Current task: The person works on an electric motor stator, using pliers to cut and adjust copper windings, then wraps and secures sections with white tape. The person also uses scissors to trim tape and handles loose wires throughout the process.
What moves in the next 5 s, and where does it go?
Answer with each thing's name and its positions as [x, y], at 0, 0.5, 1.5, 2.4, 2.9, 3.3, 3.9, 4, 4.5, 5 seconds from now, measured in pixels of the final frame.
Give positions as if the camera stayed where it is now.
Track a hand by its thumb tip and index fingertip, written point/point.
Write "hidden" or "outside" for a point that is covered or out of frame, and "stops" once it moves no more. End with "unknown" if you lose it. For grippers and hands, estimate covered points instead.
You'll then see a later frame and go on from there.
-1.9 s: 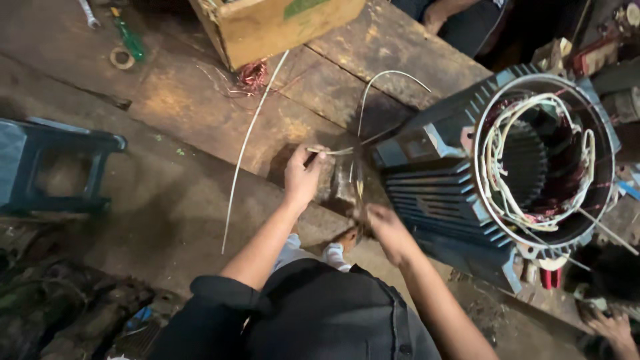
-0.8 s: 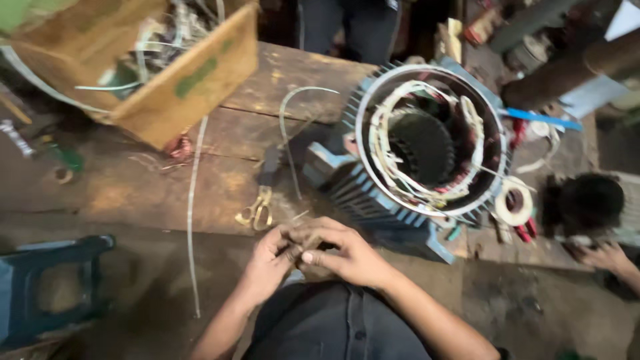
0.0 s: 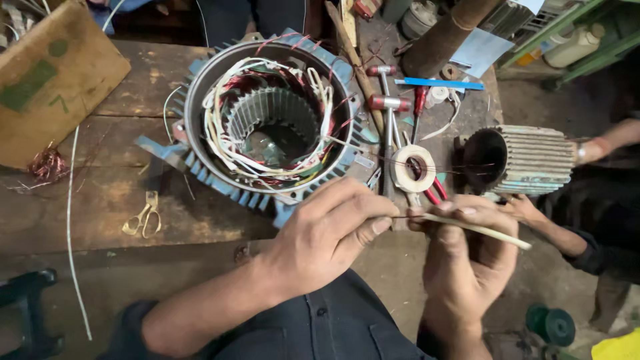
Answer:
short cream insulating sleeve: [476, 229] [466, 206] [317, 228] [249, 184] [254, 186] [258, 189] [263, 192] stops
flat steel scraping blade: hidden hidden hidden hidden hidden hidden hidden [370, 173] [382, 223] [386, 306]
copper winding lead wire: [401, 217] [412, 210] [358, 219] hidden hidden hidden [340, 189] [340, 189] [340, 189] [316, 238]
left hand: [388, 225]/[391, 210] [395, 225]/[408, 211] [345, 226]/[334, 209] [244, 203]/[242, 193] [261, 183]/[254, 180] [265, 181]/[258, 177] [231, 231]/[223, 222] [232, 229]/[222, 220] [267, 221]/[255, 194] [295, 251]/[284, 231]
right hand: [451, 229]/[460, 221] [443, 213]/[464, 205] [315, 245]/[319, 222] [366, 157]/[365, 149] [363, 156]/[366, 149] [365, 157]/[367, 150] [354, 169]/[365, 161] [370, 177]/[377, 171] [368, 251]/[366, 236] [322, 264]/[341, 243]

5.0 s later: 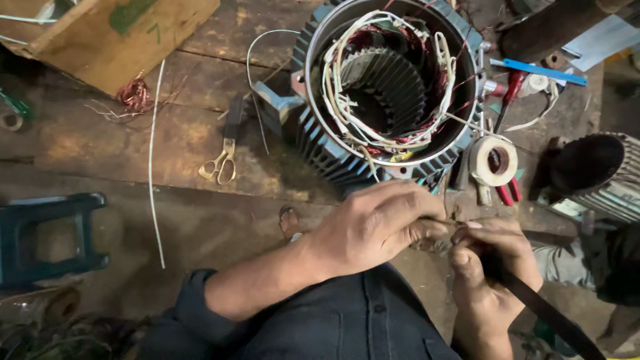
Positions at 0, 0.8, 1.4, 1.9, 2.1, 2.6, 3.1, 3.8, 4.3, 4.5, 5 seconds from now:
flat steel scraping blade: [540, 308] [503, 326] [418, 334] [356, 340] [348, 340] [367, 210] [330, 203] [328, 200] [319, 189] stops
copper winding lead wire: [449, 222] [457, 264] [367, 224] [334, 255] [331, 256] [325, 212] [310, 224] [309, 223] [311, 215] [312, 219] [321, 226]
left hand: [443, 234]/[440, 212] [405, 246]/[405, 238] [370, 155]/[356, 152] [296, 168]/[292, 164] [330, 208]/[336, 201] [306, 226]/[309, 226] [286, 247]/[289, 245] [282, 256]/[288, 252] [304, 267]/[294, 263] [304, 261]/[298, 264] [308, 275]/[305, 274]
right hand: [460, 251]/[477, 232] [440, 256]/[448, 248] [387, 285]/[385, 277] [341, 307]/[336, 289] [335, 304]/[331, 289] [361, 239]/[370, 217] [345, 227]/[349, 224] [340, 227]/[351, 230] [325, 215]/[342, 219] [328, 218]/[345, 220] [336, 219]/[350, 216]

